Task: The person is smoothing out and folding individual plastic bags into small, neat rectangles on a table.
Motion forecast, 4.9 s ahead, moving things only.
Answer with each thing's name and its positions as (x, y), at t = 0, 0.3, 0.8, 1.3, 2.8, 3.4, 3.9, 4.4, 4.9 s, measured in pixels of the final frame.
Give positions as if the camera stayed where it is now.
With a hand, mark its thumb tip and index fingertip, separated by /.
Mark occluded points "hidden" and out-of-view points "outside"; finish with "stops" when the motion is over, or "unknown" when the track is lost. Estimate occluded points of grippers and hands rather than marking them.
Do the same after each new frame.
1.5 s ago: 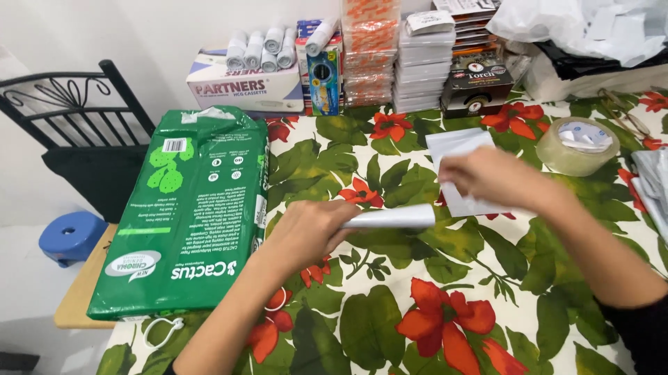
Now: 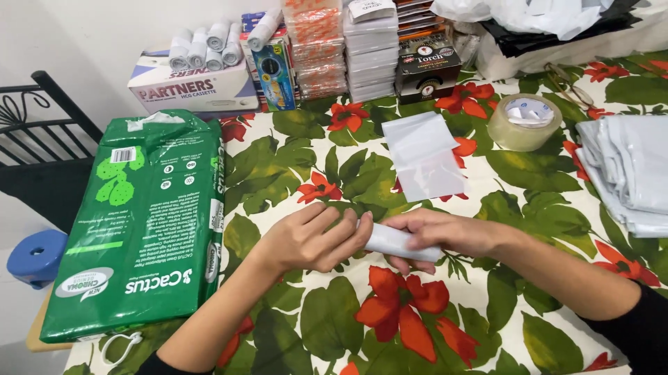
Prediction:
roll of white plastic bags: (395, 242) (399, 242) (413, 207) (470, 126) hidden (341, 100) (342, 98) (349, 109) (360, 300)
white plastic bag folded into a strip: (423, 156) (423, 156) (423, 156) (423, 154) (365, 143) (340, 230) (341, 220) (331, 183) (325, 194)
left hand: (366, 227)/(361, 220) (370, 228)/(367, 220) (382, 192)/(390, 181) (425, 201)/(421, 179) (370, 278)/(369, 253) (338, 340)/(315, 288) (334, 271)/(338, 232) (353, 255)/(362, 209) (341, 284)/(352, 232)
right hand: (410, 246)/(377, 257) (419, 256)/(397, 264) (406, 200)/(393, 215) (470, 111)/(458, 130) unknown

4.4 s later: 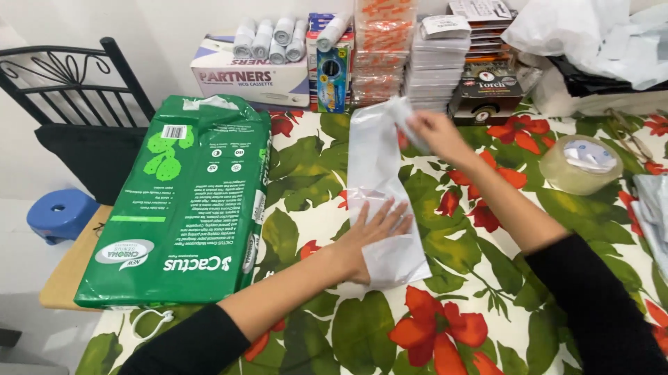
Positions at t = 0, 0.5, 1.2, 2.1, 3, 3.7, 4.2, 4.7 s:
roll of white plastic bags: (409, 123) (411, 316) (406, 259) (381, 243) (387, 247) (386, 246) (385, 242) (392, 241)
white plastic bag folded into a strip: (378, 193) (377, 204) (386, 204) (379, 173) stops
left hand: (395, 268)/(410, 223) (383, 295)/(400, 245) (400, 256)/(415, 216) (393, 211)/(408, 179) (379, 258)/(368, 259) (375, 251)/(368, 257) (374, 245)/(367, 245) (371, 241)/(366, 243)
right hand: (408, 122)/(404, 128) (416, 311)/(418, 319) (413, 271)/(408, 263) (382, 241)/(378, 236) (380, 241)/(376, 235) (380, 241)/(375, 235) (382, 242)/(380, 225) (406, 248)/(402, 240)

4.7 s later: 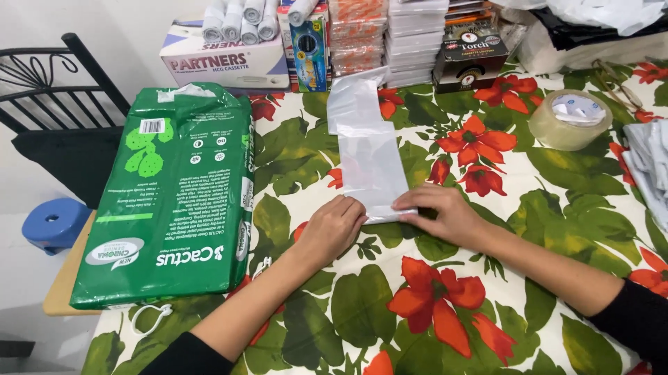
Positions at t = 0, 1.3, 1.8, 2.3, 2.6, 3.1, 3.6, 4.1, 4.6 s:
roll of white plastic bags: (384, 213) (381, 210) (377, 206) (382, 209) (380, 207) (379, 204) (382, 203) (373, 199) (375, 199)
left hand: (363, 215)/(358, 217) (376, 224)/(382, 210) (365, 215)/(369, 206) (365, 212)/(367, 203) (361, 203)/(366, 196) (361, 203)/(369, 197) (371, 215)/(379, 201) (354, 207)/(365, 188) (349, 203)/(369, 190)
right hand: (398, 218)/(394, 211) (393, 218)/(389, 210) (392, 209)/(389, 204) (401, 206)/(400, 202) (400, 197)/(400, 196) (401, 194)/(407, 196) (399, 196)/(401, 187) (394, 201)/(393, 194) (396, 195)/(394, 192)

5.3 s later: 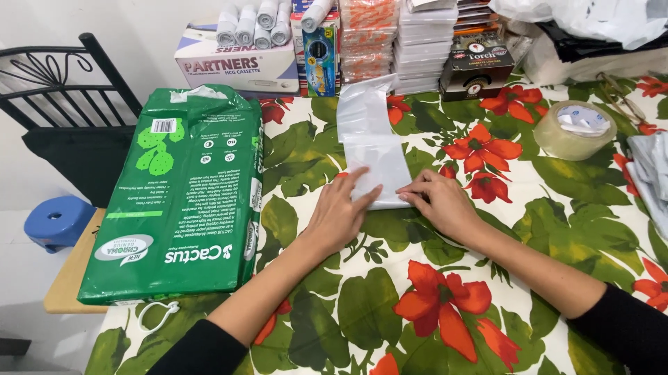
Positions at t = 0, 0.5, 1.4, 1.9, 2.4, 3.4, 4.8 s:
roll of white plastic bags: (384, 201) (383, 198) (387, 193) (381, 194) (378, 197) (384, 187) (358, 173)
white plastic bag folded into a strip: (371, 139) (371, 137) (374, 133) (374, 132) (365, 134) (359, 136) (371, 197)
left hand: (365, 206)/(379, 194) (370, 210)/(377, 197) (361, 201)/(378, 190) (371, 208)/(377, 193) (379, 201)/(375, 182) (385, 191)/(377, 187) (365, 206)/(369, 203)
right hand: (404, 197)/(402, 195) (399, 204)/(398, 195) (404, 188)/(400, 185) (392, 203)/(388, 192) (389, 217)/(383, 198) (383, 212)/(388, 200) (401, 261)/(348, 179)

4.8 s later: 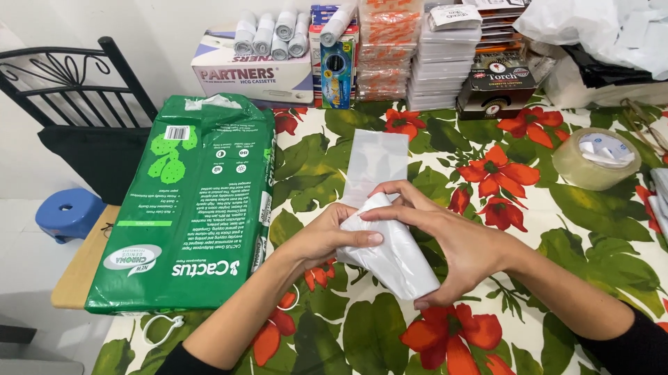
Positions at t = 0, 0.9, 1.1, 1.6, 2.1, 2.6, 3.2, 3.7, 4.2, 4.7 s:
roll of white plastic bags: (374, 208) (377, 202) (381, 207) (421, 173) (388, 272) (397, 267) (394, 261) (394, 262) (398, 268) (400, 270)
white plastic bag folded into a strip: (386, 234) (377, 228) (379, 232) (391, 205) (392, 208) (393, 200) (383, 186) (384, 183) (386, 188) (385, 191)
left hand: (379, 241)/(382, 237) (378, 225)/(374, 230) (379, 227)/(376, 223) (353, 193)/(348, 190) (387, 164)/(383, 164) (379, 150)/(368, 148) (359, 117)/(353, 114) (358, 263)/(387, 249) (360, 270)/(376, 250) (362, 273)/(378, 250)
right hand: (416, 309)/(363, 217) (385, 233)/(358, 193) (394, 226)/(387, 195) (424, 195)/(426, 187) (399, 268)/(390, 261) (410, 266)/(398, 259) (406, 268)/(396, 256) (418, 269)/(404, 261) (422, 277)/(407, 265) (426, 278)/(421, 267)

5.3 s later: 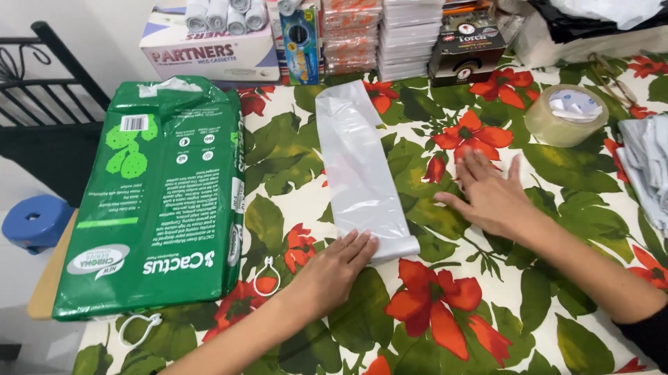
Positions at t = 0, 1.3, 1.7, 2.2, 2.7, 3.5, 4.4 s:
roll of white plastic bags: (388, 249) (375, 242) (374, 242) (376, 237) (378, 230) (369, 225) (371, 217)
white plastic bag folded into a strip: (359, 167) (357, 162) (355, 162) (359, 160) (360, 156) (356, 157) (353, 153)
left hand: (340, 270)/(374, 238) (353, 243)/(362, 233) (346, 244)/(364, 233) (351, 248)/(363, 236) (348, 236)/(363, 221) (357, 243)/(366, 226) (343, 228)/(367, 211)
right hand: (431, 200)/(446, 160) (398, 238)/(393, 233) (397, 230)/(397, 231) (394, 242)/(392, 235) (396, 230)/(390, 222) (393, 229)/(389, 227) (390, 213)/(390, 204)

